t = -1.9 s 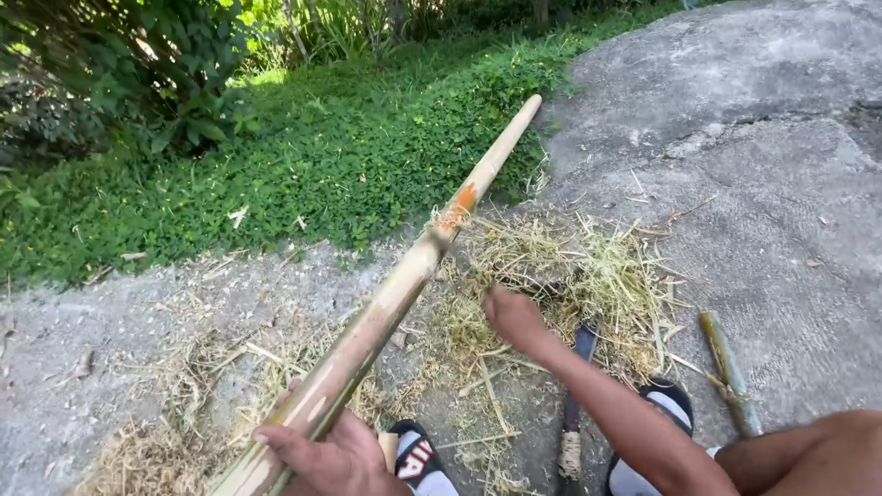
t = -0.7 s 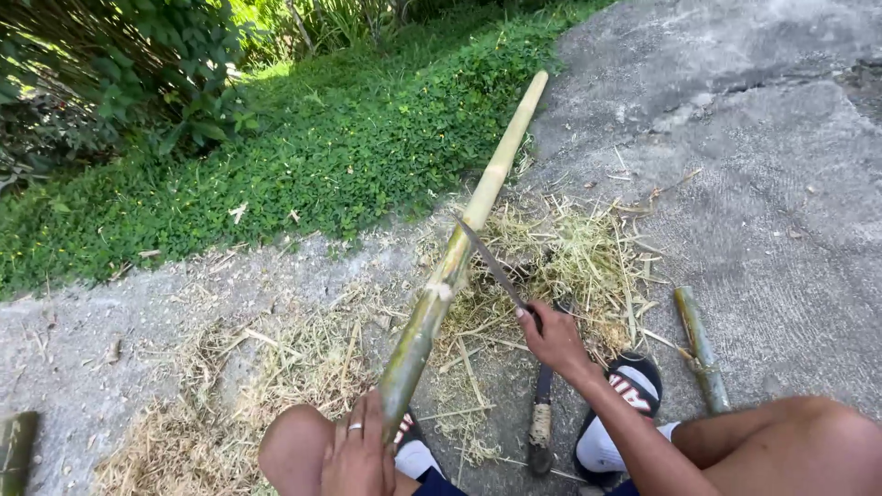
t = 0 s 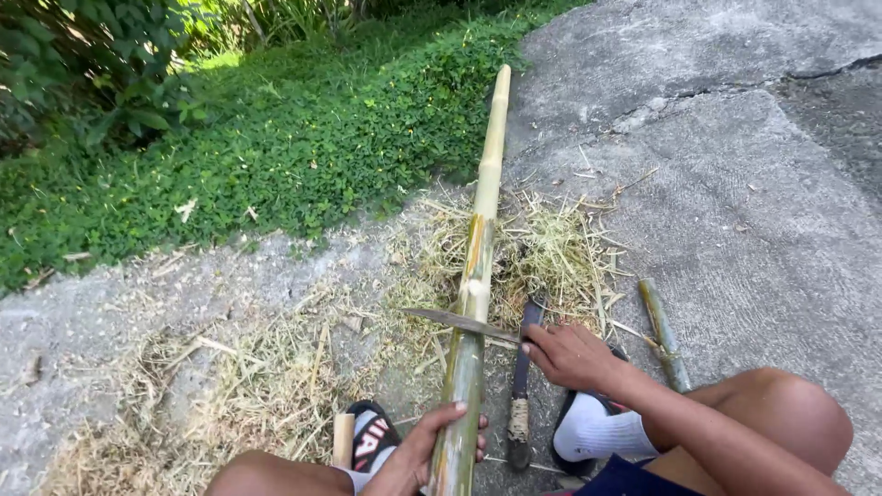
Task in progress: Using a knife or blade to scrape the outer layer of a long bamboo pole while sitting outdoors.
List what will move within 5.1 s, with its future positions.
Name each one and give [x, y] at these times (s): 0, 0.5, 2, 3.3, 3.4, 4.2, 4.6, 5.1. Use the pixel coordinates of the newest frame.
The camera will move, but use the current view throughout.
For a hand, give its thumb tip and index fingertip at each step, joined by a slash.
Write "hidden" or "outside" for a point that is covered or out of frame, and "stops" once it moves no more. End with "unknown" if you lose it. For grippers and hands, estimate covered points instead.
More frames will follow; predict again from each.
long bamboo pole: [475, 282] [459, 281] [375, 259] [363, 263] [364, 262] [371, 269] [365, 256] [363, 263]
knife with brown wooden handle: [489, 331] [459, 348] [406, 306] [372, 320] [413, 255] [428, 264] [408, 264] [381, 315]
left hand: [456, 413]/[480, 412] [450, 422]/[432, 385] [309, 394]/[249, 375] [299, 398]/[241, 378] [294, 395]/[238, 375] [307, 396]/[254, 375] [299, 396]/[247, 376] [298, 401]/[240, 384]
right hand: [524, 347]/[528, 337] [499, 363]/[515, 358] [446, 316]/[454, 326] [426, 311]/[438, 314] [447, 266]/[455, 291] [462, 257]/[468, 280] [446, 266]/[454, 291] [431, 310]/[443, 309]

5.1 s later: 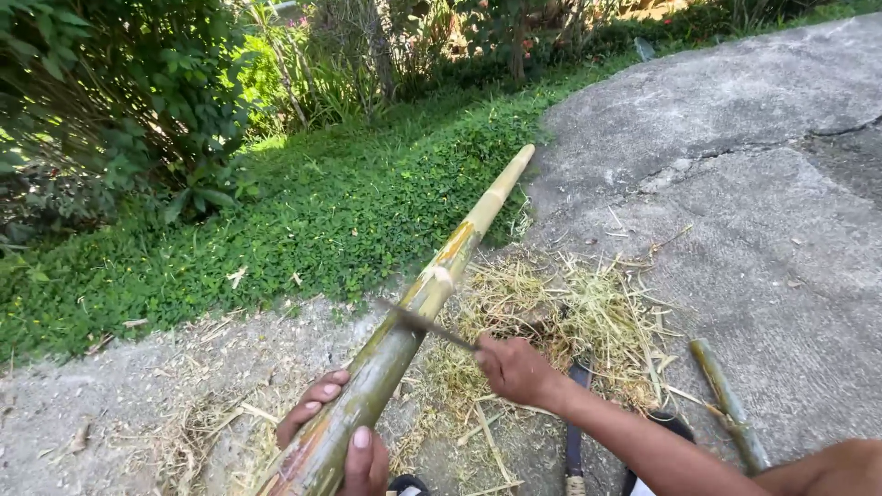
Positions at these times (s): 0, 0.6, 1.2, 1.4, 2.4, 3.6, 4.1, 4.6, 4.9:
long bamboo pole: [422, 298] [408, 300] [407, 304] [402, 313] [405, 310] [405, 312] [389, 327] stops
knife with brown wooden handle: [449, 336] [448, 309] [426, 353] [444, 319] [424, 357] [506, 377] stops
machete with cord-wrapped handle: [575, 431] [575, 431] [575, 431] [575, 431] [575, 431] [569, 416] [557, 414] [560, 402] [506, 391]
left hand: [358, 428]/[306, 407] [336, 421]/[286, 403] [324, 420]/[277, 412] [323, 431]/[278, 424] [328, 432]/[278, 422] [341, 446]/[284, 418] [325, 445]/[263, 430] [313, 443]/[250, 433] [323, 451]/[257, 440]
right hand: [477, 352]/[487, 354] [476, 319]/[484, 341] [457, 354]/[464, 361] [478, 319]/[476, 335] [474, 362]/[479, 376] [560, 452]/[584, 436] [572, 394]/[562, 413] [589, 381]/[557, 388] [554, 377]/[525, 396]

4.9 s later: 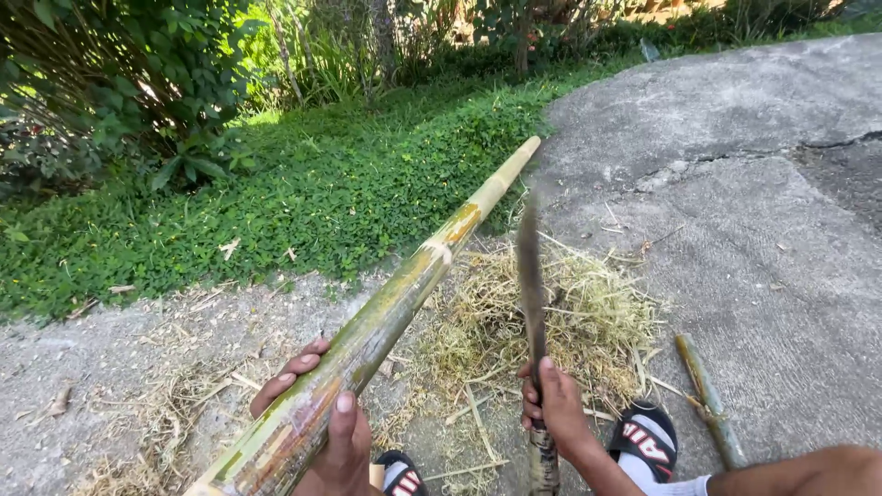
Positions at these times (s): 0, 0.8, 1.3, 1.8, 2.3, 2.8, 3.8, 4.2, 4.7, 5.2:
long bamboo pole: [412, 281] [426, 289] [428, 286] [433, 287] [429, 281] [426, 290] [421, 287] [427, 283] stops
machete with cord-wrapped handle: [535, 338] [425, 329] [447, 287] [463, 280] [417, 325] [458, 281] [436, 291] [436, 302] [479, 259] [460, 271]
left hand: [347, 393]/[286, 377] [368, 398]/[312, 384] [375, 398]/[315, 387] [366, 401]/[309, 391] [358, 397]/[300, 392] [355, 397]/[298, 393] [347, 390]/[299, 385] [356, 397]/[297, 390] [367, 401]/[312, 394] [369, 406]/[317, 395]
right hand: [557, 357]/[527, 374] [475, 359]/[489, 371] [484, 333]/[493, 351] [501, 307]/[510, 336] [473, 350]/[486, 363] [487, 321]/[498, 342] [477, 323]/[489, 344] [482, 326]/[496, 346] [502, 297]/[513, 326] [501, 298]/[511, 326]

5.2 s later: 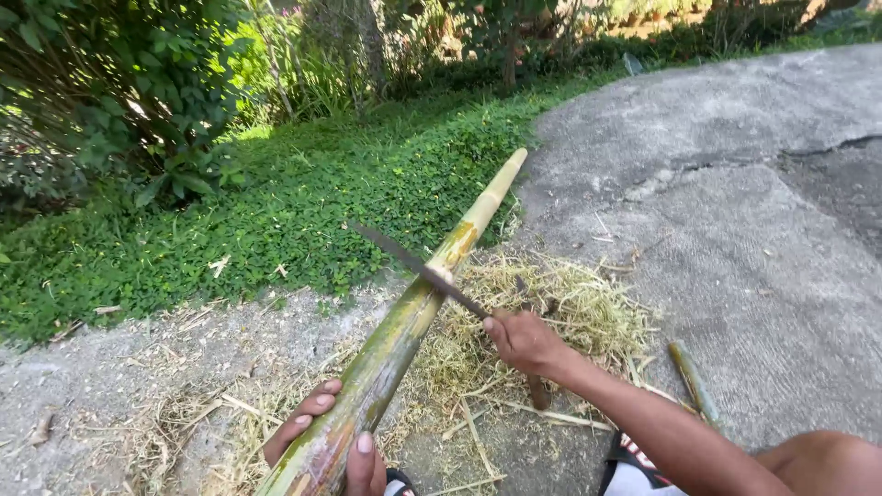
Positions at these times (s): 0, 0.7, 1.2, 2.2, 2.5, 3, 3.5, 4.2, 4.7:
long bamboo pole: [418, 304] [416, 311] [418, 314] [407, 320] [412, 318] [419, 319] [432, 334] [424, 326] [427, 327]
machete with cord-wrapped handle: [451, 291] [454, 296] [463, 292] [445, 315] [460, 292] [576, 316] [476, 324] [418, 369] [451, 309]
left hand: [361, 438]/[307, 429] [367, 446]/[312, 434] [379, 437]/[326, 419] [352, 439]/[292, 432] [354, 447]/[294, 443] [364, 446]/[304, 426] [399, 462]/[338, 443] [383, 454]/[324, 434] [386, 454]/[331, 436]
right hand: [492, 316]/[504, 344] [501, 329]/[505, 346] [497, 319]/[515, 343] [494, 336]/[508, 351] [503, 325]/[508, 348] [564, 320]/[558, 326] [519, 370]/[515, 383] [486, 389]/[503, 405] [492, 355]/[507, 375]

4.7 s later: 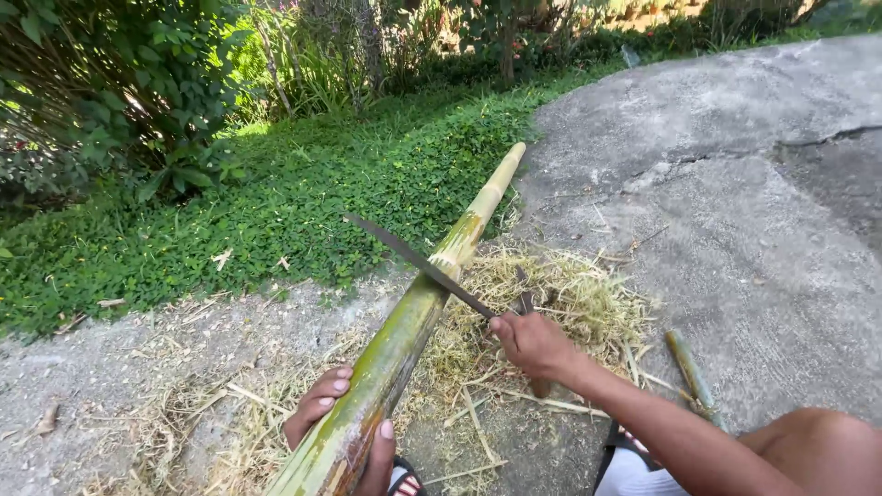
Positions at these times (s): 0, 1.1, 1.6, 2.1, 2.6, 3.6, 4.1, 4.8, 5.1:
long bamboo pole: [425, 296] [412, 300] [417, 296] [414, 290] [414, 299] [413, 291] [416, 300] [406, 302] [404, 301]
machete with cord-wrapped handle: [449, 284] [432, 296] [426, 326] [467, 261] [455, 275] [431, 307] [457, 276] [449, 280] [446, 285]
left hand: [386, 417]/[332, 400] [374, 403]/[319, 388] [376, 407]/[317, 392] [374, 407]/[317, 394] [376, 402]/[321, 391] [367, 408]/[305, 397] [366, 411]/[303, 401] [364, 399]/[311, 389] [369, 407]/[309, 395]
right hand: [490, 327]/[505, 347] [480, 329]/[496, 350] [485, 336]/[501, 354] [498, 300]/[508, 325] [490, 318]/[504, 348] [476, 337]/[488, 354] [492, 318]/[507, 348] [483, 318]/[498, 343] [483, 319]/[497, 344]

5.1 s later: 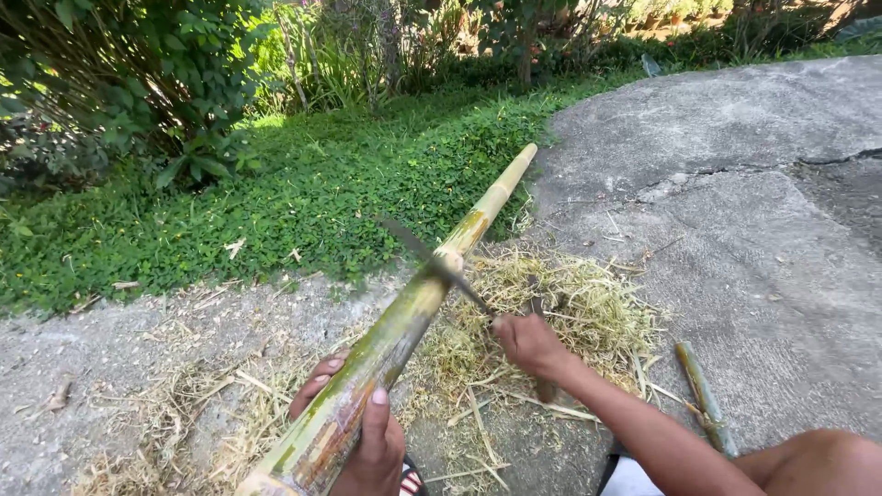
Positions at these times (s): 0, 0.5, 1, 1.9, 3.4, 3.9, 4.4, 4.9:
long bamboo pole: [423, 293] [430, 298] [430, 292] [430, 302] [438, 296] stops
machete with cord-wrapped handle: [459, 282] [470, 276] [469, 274] [446, 310] [476, 275] [460, 294] [445, 357] [478, 294]
left hand: [384, 395]/[326, 380] [393, 404]/[340, 381] [396, 406]/[341, 382] [397, 402]/[343, 376] [398, 407]/[347, 379] [397, 409]/[347, 379] [401, 412]/[357, 384] [401, 410]/[354, 379]
right hand: [495, 318]/[507, 344] [511, 314]/[521, 342] [510, 318]/[523, 345] [500, 348]/[512, 369] [512, 318]/[526, 345] [503, 336]/[524, 364] [505, 365]/[525, 383] [513, 327]/[529, 351]

